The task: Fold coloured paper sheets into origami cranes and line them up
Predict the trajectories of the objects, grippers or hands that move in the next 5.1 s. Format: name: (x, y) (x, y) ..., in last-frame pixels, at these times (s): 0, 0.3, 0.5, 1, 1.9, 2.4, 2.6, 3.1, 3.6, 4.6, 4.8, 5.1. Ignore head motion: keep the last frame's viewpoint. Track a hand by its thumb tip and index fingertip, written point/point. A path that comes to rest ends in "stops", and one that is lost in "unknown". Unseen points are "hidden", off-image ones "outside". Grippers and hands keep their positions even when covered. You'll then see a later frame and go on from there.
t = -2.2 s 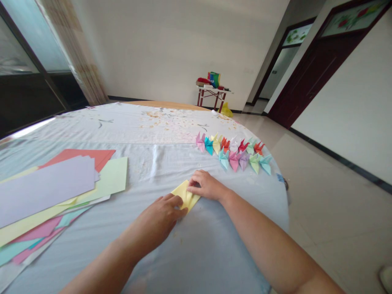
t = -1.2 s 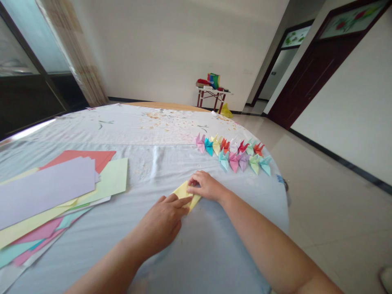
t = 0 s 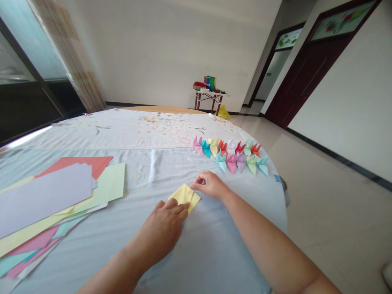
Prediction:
left hand: (179, 225)/(191, 220) (174, 231)/(191, 225) (170, 216)/(182, 212) (169, 206)/(175, 200) (167, 200)/(175, 198) (172, 196)/(173, 199) (174, 197)/(173, 199) (175, 193)/(174, 197) (176, 194)/(174, 193) (179, 208)/(184, 200) (181, 207)/(184, 200) (184, 207)/(184, 202)
right hand: (191, 189)/(196, 187) (189, 195)/(194, 190) (188, 196)/(193, 191) (184, 197)/(186, 194) (182, 209)/(185, 194) stops

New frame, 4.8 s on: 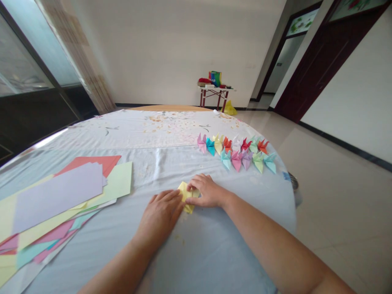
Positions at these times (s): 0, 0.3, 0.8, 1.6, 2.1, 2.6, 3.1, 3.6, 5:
left hand: (184, 205)/(187, 198) (187, 205)/(187, 200) (189, 206)/(187, 201) (187, 209)/(186, 200) (187, 207)/(186, 200) (186, 208)/(187, 199) (186, 208)/(188, 198) (190, 219)/(188, 202) (186, 205)/(186, 204)
right hand: (186, 204)/(189, 192) (186, 204)/(189, 191) (187, 204)/(189, 191) (186, 205)/(189, 191) (187, 205)/(188, 191) (187, 205)/(189, 191) (186, 204)/(189, 191) (183, 191)/(189, 191) (190, 187)/(192, 185)

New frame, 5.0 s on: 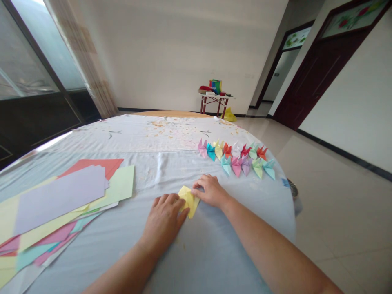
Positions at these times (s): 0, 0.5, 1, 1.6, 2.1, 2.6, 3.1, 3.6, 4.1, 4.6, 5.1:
left hand: (187, 209)/(187, 208) (182, 202)/(181, 194) (183, 195)/(179, 191) (183, 195)/(180, 190) (182, 195)/(181, 186) (183, 193)/(181, 186) (185, 193)/(183, 193) (184, 191)/(181, 190) (183, 190)/(186, 191) (187, 194)/(186, 186) (187, 192)/(189, 189)
right hand: (191, 191)/(193, 189) (189, 195)/(191, 190) (187, 195)/(186, 186) (187, 195)/(186, 187) (188, 195)/(187, 185) (188, 193)/(185, 183) (186, 193)/(187, 191) (185, 192)/(185, 190) (187, 194)/(187, 192) (193, 192)/(189, 187) (192, 191)/(191, 193)

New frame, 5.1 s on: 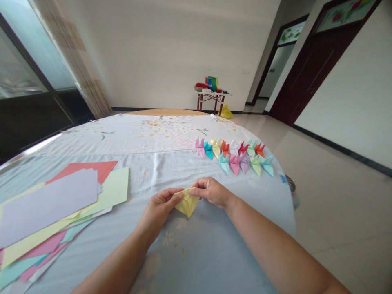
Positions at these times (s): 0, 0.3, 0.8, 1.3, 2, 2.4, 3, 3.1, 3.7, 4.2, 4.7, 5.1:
yellow folded origami paper: (187, 203) (186, 203) (185, 207) (185, 204) (188, 187) (188, 187) (187, 186) (188, 185) (182, 184) (187, 192) (182, 196) (183, 200)
left hand: (184, 194)/(187, 190) (183, 192)/(189, 192) (184, 193)/(187, 193) (181, 190)/(187, 194) (187, 197)/(189, 196) (189, 198)/(188, 198) (190, 197)/(188, 196) (186, 194)/(187, 196) (182, 192)/(182, 183) (185, 193)/(182, 182) (178, 189)/(171, 176) (179, 188)/(185, 189)
right hand: (190, 192)/(189, 195) (190, 192)/(189, 195) (186, 194)/(185, 195) (188, 191)/(186, 194) (195, 177)/(193, 180) (195, 177)/(193, 179) (195, 177)/(193, 179) (195, 176)/(193, 179) (185, 191)/(182, 184) (190, 185)/(189, 173) (187, 191)/(184, 188) (187, 190)/(184, 191)

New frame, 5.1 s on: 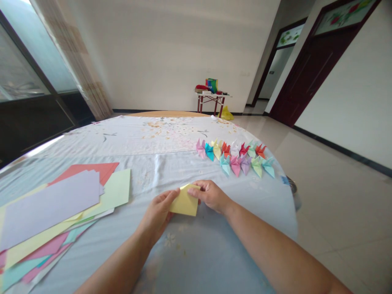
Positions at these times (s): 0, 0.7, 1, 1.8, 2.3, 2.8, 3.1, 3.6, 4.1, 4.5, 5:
left hand: (181, 189)/(187, 190) (187, 208)/(194, 205) (189, 210)/(194, 206) (189, 217)/(194, 207) (189, 217)/(198, 202) (189, 218)/(197, 199) (189, 217)/(195, 204) (190, 221)/(197, 213) (188, 224)/(198, 217) (186, 225)/(198, 217) (183, 227)/(198, 219)
right hand: (189, 192)/(186, 193) (193, 199)/(190, 191) (205, 201)/(193, 196) (194, 199)/(194, 197) (193, 200)/(193, 199) (199, 202)/(196, 199) (192, 199)/(194, 197) (190, 201)/(194, 197) stops

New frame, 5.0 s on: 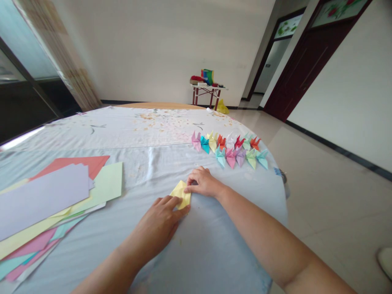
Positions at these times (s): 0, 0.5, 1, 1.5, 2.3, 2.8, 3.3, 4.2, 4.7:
left hand: (178, 218)/(193, 210) (182, 219)/(193, 212) (181, 218)/(193, 210) (168, 210)/(183, 202) (174, 199)/(179, 201) (180, 193)/(181, 196) (178, 196)/(182, 187) (177, 212)/(185, 199) (177, 219)/(185, 199)
right hand: (183, 193)/(189, 188) (185, 198)/(189, 186) (186, 185)/(192, 182) (184, 199)/(189, 187) (184, 198)/(183, 196) (185, 199)/(183, 197) (183, 205)/(183, 195) (183, 205)/(184, 196) (184, 206)/(183, 200)

